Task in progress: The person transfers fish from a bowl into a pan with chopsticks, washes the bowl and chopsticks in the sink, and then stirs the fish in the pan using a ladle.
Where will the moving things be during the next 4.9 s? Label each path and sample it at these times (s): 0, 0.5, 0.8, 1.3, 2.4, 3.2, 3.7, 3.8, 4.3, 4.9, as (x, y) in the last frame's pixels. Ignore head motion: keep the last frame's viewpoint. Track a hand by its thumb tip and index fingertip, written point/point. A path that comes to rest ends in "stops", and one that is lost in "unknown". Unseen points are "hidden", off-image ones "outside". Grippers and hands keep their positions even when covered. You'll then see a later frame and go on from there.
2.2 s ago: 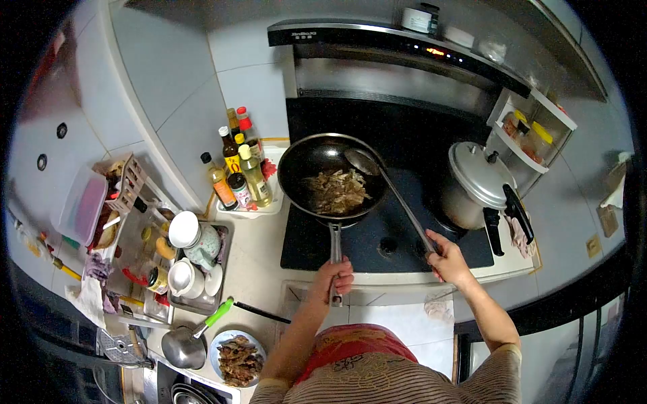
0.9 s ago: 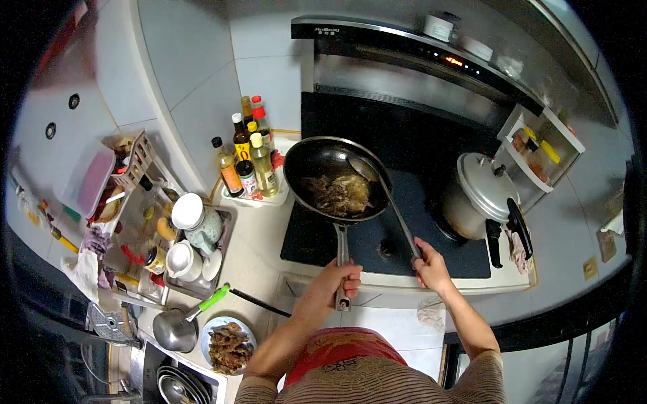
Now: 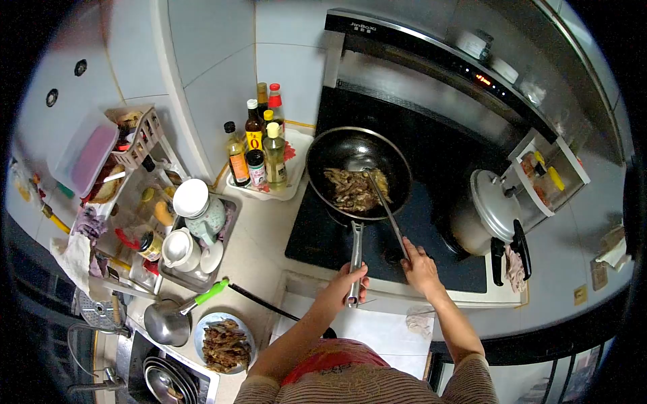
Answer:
pair of black chopsticks: (262, 302) (262, 302) (262, 302) (262, 302) (235, 305) (426, 226) (398, 202) (397, 199) (388, 186) (401, 202)
light blue dish of fried fish: (224, 343) (224, 343) (224, 343) (224, 343) (224, 343) (239, 315) (251, 294) stops
left hand: (367, 268)/(364, 267) (355, 278)/(356, 279) (368, 288)/(365, 285) (328, 311)/(329, 304) (215, 383)/(216, 379) (243, 347)/(237, 337) (255, 332)/(251, 331) (253, 332)/(251, 331) (256, 335)/(252, 329) (256, 335)/(256, 331)
right hand: (405, 262)/(407, 237) (418, 260)/(418, 258) (387, 256)/(402, 250) (388, 258)/(400, 246) (257, 306)/(255, 297) (418, 216)/(417, 213) (397, 193)/(404, 197) (394, 190)/(404, 195) (393, 181)/(395, 190) (403, 190)/(410, 199)

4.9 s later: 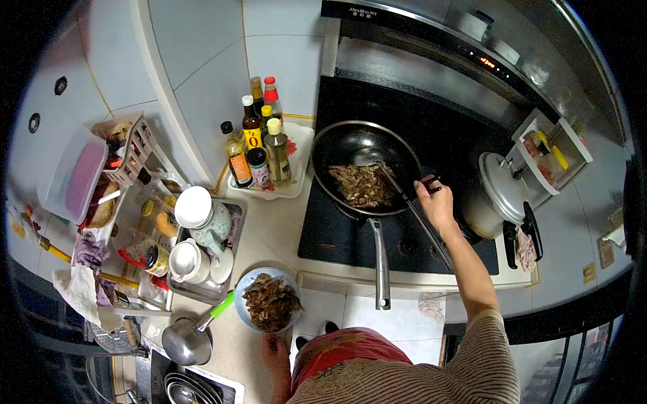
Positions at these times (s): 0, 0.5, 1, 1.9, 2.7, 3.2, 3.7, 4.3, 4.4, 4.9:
pair of black chopsticks: (420, 195) (406, 192) (388, 176) (389, 172) (382, 166) (377, 170) (376, 169) (381, 163) (381, 163) (369, 164)
right hand: (418, 181)/(425, 189) (407, 184)/(413, 190) (396, 167)/(403, 175) (399, 160)/(400, 166) (398, 152)/(400, 161) (379, 164)/(382, 176) (380, 162)/(383, 164) (389, 155)/(393, 164) (391, 156)/(394, 163) (369, 159)/(371, 161)

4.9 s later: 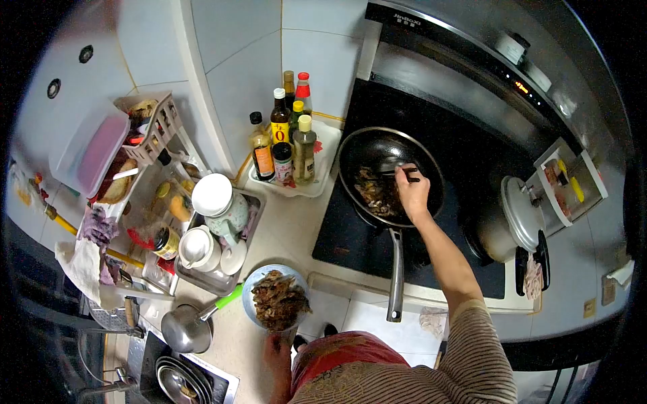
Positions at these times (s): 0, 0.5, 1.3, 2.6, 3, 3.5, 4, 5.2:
pair of black chopsticks: (399, 175) (401, 173) (421, 184) (408, 162) (430, 170) (437, 230) (429, 294) (249, 303)
left hand: (282, 339)/(281, 335) (281, 339)/(279, 334) (281, 337)/(281, 333) (282, 338)/(281, 333) (283, 340)/(284, 336) (288, 343)/(286, 339) (340, 318)/(342, 312) (255, 321)/(248, 313)
right hand: (398, 168)/(400, 171) (404, 168)/(405, 174) (429, 171)/(430, 179) (423, 153)/(421, 158) (436, 152)/(433, 165) (441, 229)/(443, 229) (422, 276)/(427, 267) (425, 262)/(424, 251)

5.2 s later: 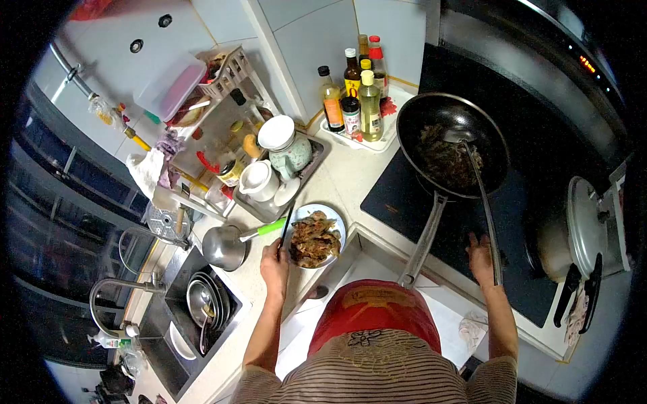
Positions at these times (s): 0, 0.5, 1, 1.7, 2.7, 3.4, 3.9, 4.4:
long steel ladle: (483, 196) (483, 196) (483, 196) (495, 187) (501, 191) (493, 202) (500, 193) (505, 203)
pair of black chopsticks: (284, 232) (293, 219) (288, 231) stops
left hand: (282, 249)/(279, 239) (287, 240)/(283, 227) (357, 249)/(357, 235) (419, 232)/(422, 241) (400, 224)/(403, 227) (400, 230)/(395, 237) (390, 244)/(405, 238) (408, 241)/(409, 243)
right hand: (471, 246)/(473, 233) (467, 246)/(477, 243) (469, 245)/(480, 237) (499, 251)/(506, 228) (513, 263)/(516, 233) (516, 275)/(518, 244) (514, 266)/(518, 238) (525, 286)/(529, 258)

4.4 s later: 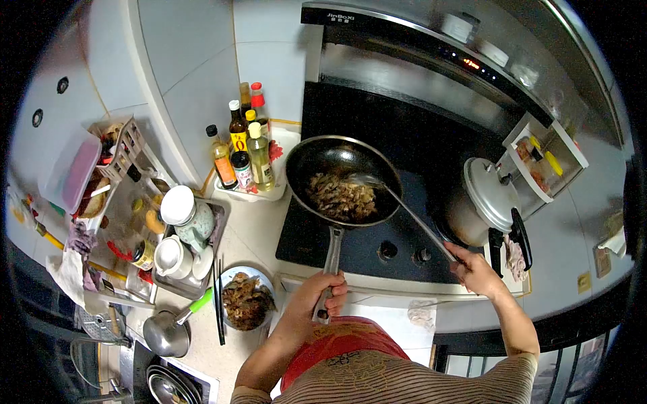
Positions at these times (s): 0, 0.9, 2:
long steel ladle: (410, 213) (409, 211) (387, 200)
left hand: (339, 278)/(340, 280) (352, 279)/(351, 278) (347, 276)/(349, 272)
right hand: (454, 268)/(448, 246) (437, 257)/(433, 236) (408, 253)/(409, 228)

